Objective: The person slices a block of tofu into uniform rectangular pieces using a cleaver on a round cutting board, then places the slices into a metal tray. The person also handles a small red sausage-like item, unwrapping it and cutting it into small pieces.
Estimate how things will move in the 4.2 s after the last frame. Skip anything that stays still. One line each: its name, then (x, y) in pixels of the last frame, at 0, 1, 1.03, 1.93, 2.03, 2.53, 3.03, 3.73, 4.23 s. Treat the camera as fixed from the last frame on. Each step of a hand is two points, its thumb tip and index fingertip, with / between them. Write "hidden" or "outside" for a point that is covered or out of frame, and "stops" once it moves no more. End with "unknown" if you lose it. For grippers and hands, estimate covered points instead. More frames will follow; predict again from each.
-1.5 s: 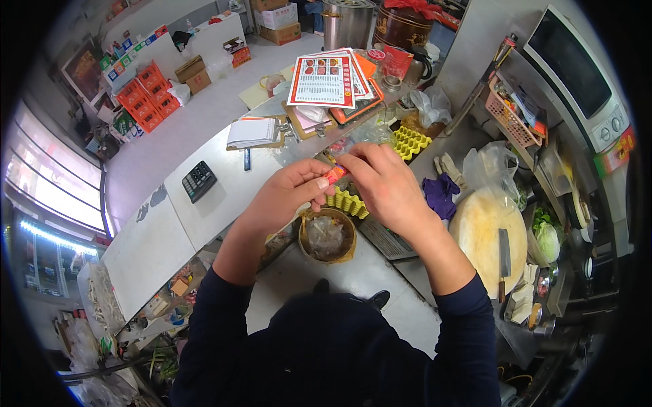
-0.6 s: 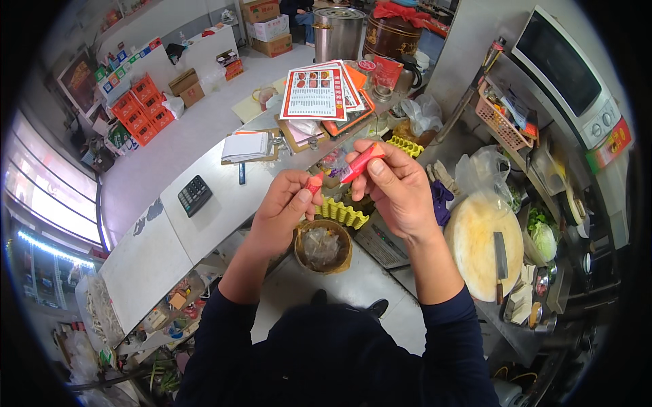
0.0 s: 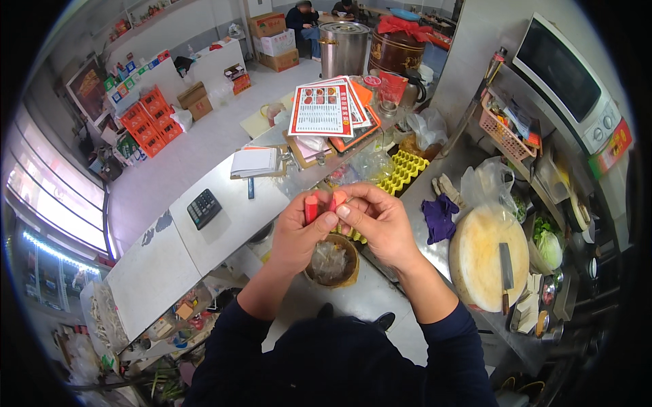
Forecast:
red-wrapped sausage half: (311, 209) (304, 220) (305, 220) (310, 212) (311, 212) (304, 213) (306, 222) (305, 223) (300, 214)
red-wrapped sausage half: (335, 201) (330, 212) (330, 212) (338, 215) (337, 216) (333, 214) (334, 220) (328, 224) (323, 218)
left hand: (331, 212)/(331, 200) (331, 225)/(324, 208) (331, 225)/(324, 209) (322, 213)/(341, 205) (319, 211)/(342, 204) (323, 216)/(336, 203) (327, 220)/(335, 213) (327, 225)/(329, 219) (315, 207)/(324, 206)
right hand: (340, 207)/(338, 196) (343, 213)/(341, 211) (343, 213)/(342, 211) (348, 207)/(351, 211) (349, 208)/(352, 212) (345, 211)/(348, 217) (342, 211)/(345, 223) (335, 226)/(343, 235) (336, 216)/(339, 224)

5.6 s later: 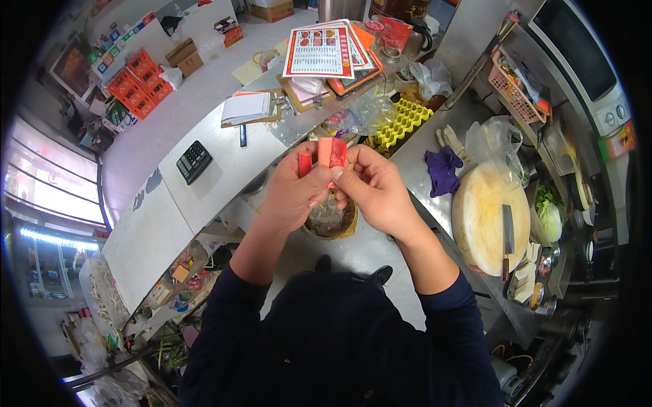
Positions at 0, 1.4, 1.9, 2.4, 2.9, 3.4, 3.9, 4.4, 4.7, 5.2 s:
red-wrapped sausage half: (305, 164) (304, 168) (319, 173) (300, 156) (316, 157) (327, 165) (431, 232) (470, 231) (467, 231) (472, 233)
cleaver with wooden handle: (507, 237) (507, 237) (507, 237) (507, 237) (507, 237) (507, 237) (507, 237) (509, 234) (516, 247) (520, 259)
left hand: (325, 156)/(335, 154) (316, 181)/(325, 149) (312, 152)/(330, 162) (284, 132)/(305, 139) (298, 136)/(305, 141) (321, 155)/(313, 152) (422, 231)/(423, 223) (468, 235)/(466, 229) (463, 234)/(466, 228) (469, 235)/(472, 230)
right hand: (334, 170)/(333, 170) (331, 166)/(325, 150) (336, 162)/(342, 155) (335, 165)/(339, 158) (334, 182)/(341, 170) (349, 183)/(356, 176) (445, 242)/(448, 241) (491, 263)/(501, 253) (496, 277)/(499, 269) (492, 293)/(499, 277)

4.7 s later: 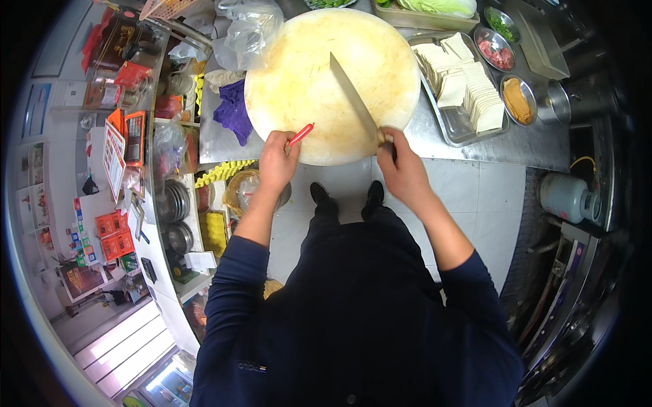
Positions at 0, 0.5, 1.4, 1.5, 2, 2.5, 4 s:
red-wrapped sausage half: (301, 134) (306, 132) (312, 137) (312, 137) (312, 137) (312, 139) (163, 225)
cleaver with wooden handle: (356, 100) (341, 131) (342, 143) (344, 142) (347, 138) (338, 132) (193, 188)
left hand: (297, 144)/(295, 135) (301, 140)/(303, 130) (309, 142)/(314, 133) (309, 142)/(314, 134) (309, 142)/(314, 134) (309, 142)/(314, 134) (167, 230)/(161, 221)
right hand: (381, 153)/(383, 134) (374, 190)/(369, 160) (380, 202)/(372, 175) (382, 202)/(373, 174) (381, 183)/(373, 159) (368, 167)/(361, 145) (162, 224)/(174, 220)

